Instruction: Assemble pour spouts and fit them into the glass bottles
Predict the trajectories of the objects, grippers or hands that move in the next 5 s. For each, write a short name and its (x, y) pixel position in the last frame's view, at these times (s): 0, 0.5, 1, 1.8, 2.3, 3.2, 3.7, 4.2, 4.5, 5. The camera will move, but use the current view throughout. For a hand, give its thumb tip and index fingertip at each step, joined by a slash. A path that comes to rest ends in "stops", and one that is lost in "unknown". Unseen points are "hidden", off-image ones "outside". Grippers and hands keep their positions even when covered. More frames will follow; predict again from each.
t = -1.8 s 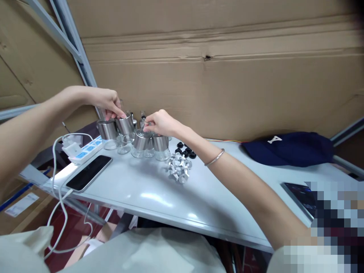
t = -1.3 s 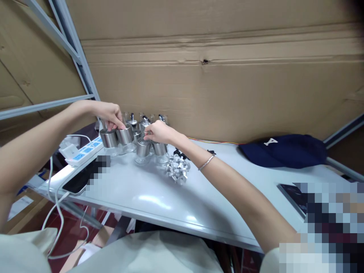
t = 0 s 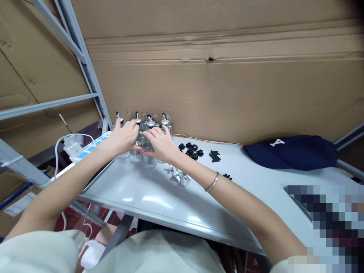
pair of steel-sleeved glass bottles: (128, 149) (129, 144) (131, 142) (132, 139) stops
pair of steel-sleeved glass bottles: (155, 153) (157, 146) (157, 144) stops
silver pour spout: hidden hidden hidden hidden hidden (192, 166) (199, 163) stops
left hand: (142, 147)/(137, 130) (130, 128)/(114, 108) (132, 141)/(125, 122) (140, 144)/(115, 120) (197, 163)/(206, 156) (189, 165)/(190, 166) (196, 166)/(199, 166) (195, 169)/(201, 170) (195, 168)/(200, 168) (201, 172)/(199, 160)
right hand: (143, 152)/(143, 135) (150, 146)/(165, 116) (155, 147)/(171, 122) (153, 146)/(172, 121) (193, 164)/(189, 165) (194, 171)/(195, 172) (202, 170)/(203, 163) (203, 172)/(199, 169) (201, 175)/(197, 170) (201, 172)/(198, 160)

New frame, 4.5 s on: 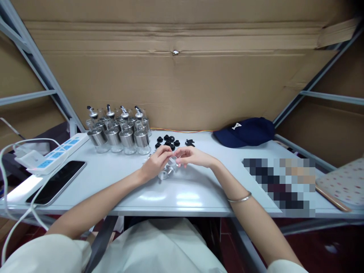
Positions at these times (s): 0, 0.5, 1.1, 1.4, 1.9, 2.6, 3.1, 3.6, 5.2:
left hand: (169, 157)/(174, 157) (175, 160)/(173, 149) (178, 166)/(179, 155) (176, 164)/(178, 155) (177, 166)/(179, 159) (177, 168)/(178, 163) (177, 167)/(179, 160) (177, 168)/(179, 159) (177, 169)/(181, 162)
right hand: (175, 163)/(172, 159) (175, 160)/(173, 150) (177, 162)/(176, 148) (191, 144)/(188, 146) (199, 155)/(199, 156) (192, 156)/(190, 156) (184, 147)/(183, 147) (180, 150)/(179, 147) unknown

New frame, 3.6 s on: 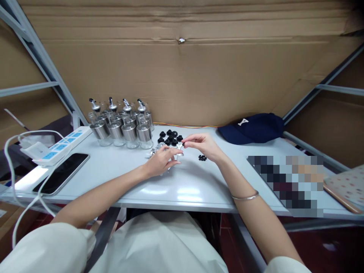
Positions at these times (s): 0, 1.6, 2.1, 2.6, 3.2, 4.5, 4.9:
silver pour spout: (180, 148) (182, 151) (182, 151) (182, 149) (183, 152) (197, 129) (195, 130)
left hand: (179, 163)/(182, 154) (180, 164)/(184, 157) (180, 164)/(184, 157) (180, 164)/(183, 156) (180, 166)/(185, 159) (171, 130)/(177, 126) (174, 133)/(178, 130)

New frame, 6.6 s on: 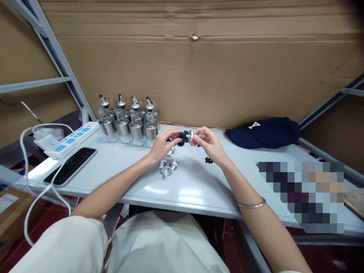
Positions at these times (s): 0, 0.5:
left hand: (181, 140)/(183, 133) (180, 132)/(180, 140)

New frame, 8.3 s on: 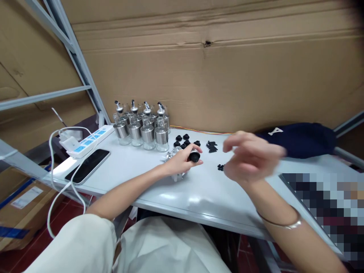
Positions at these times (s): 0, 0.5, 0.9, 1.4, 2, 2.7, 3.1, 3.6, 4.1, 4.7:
silver pour spout: (192, 155) (192, 153) (192, 152) (194, 154) (198, 147) (198, 147) (196, 144) (188, 142) (190, 146) (197, 150)
black ribbed stopper: (195, 157) (193, 155) (192, 155) (193, 157) (198, 154) (199, 153) (197, 148) (191, 142) (194, 148) (198, 153)
left hand: (204, 163)/(200, 154) (202, 161)/(195, 156) (196, 157)/(195, 152) (193, 158)/(195, 149) (196, 156)/(201, 151) (193, 152)/(200, 148) (192, 149)/(197, 143) (188, 144)/(188, 138) (194, 150)/(190, 140) (199, 159)/(200, 140)
right hand: (223, 154)/(215, 152) (193, 157)/(202, 160) (192, 155)/(194, 155) (194, 153)/(195, 153) (200, 150)/(199, 146) (200, 146)/(196, 148) (213, 142)/(209, 143) (213, 151)/(207, 150) (215, 143)/(219, 145) (209, 144)/(207, 141)

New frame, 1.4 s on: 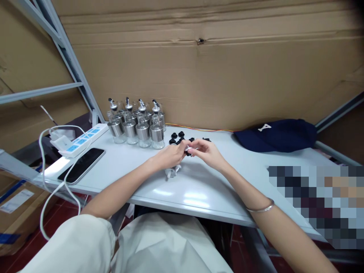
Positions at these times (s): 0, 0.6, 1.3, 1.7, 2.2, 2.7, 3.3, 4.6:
silver pour spout: (188, 150) (192, 144) (192, 143) (190, 140) (183, 139) (185, 142) (192, 146) (194, 152)
black ribbed stopper: (187, 153) (192, 150) (193, 149) (192, 144) (185, 139) (188, 145) (193, 149) (191, 155)
left hand: (187, 154)/(190, 146) (191, 152)/(195, 147) (187, 148)/(195, 144) (187, 146)/(191, 140) (183, 141)/(183, 135) (189, 146)/(185, 137) (194, 155)/(194, 137) (194, 159)/(199, 142)
right hand: (188, 149)/(189, 149) (194, 146)/(193, 143) (194, 142)/(191, 145) (206, 138)/(203, 140) (207, 147)/(201, 146) (208, 139)/(212, 142) (203, 140)/(201, 137) (199, 146)/(198, 143)

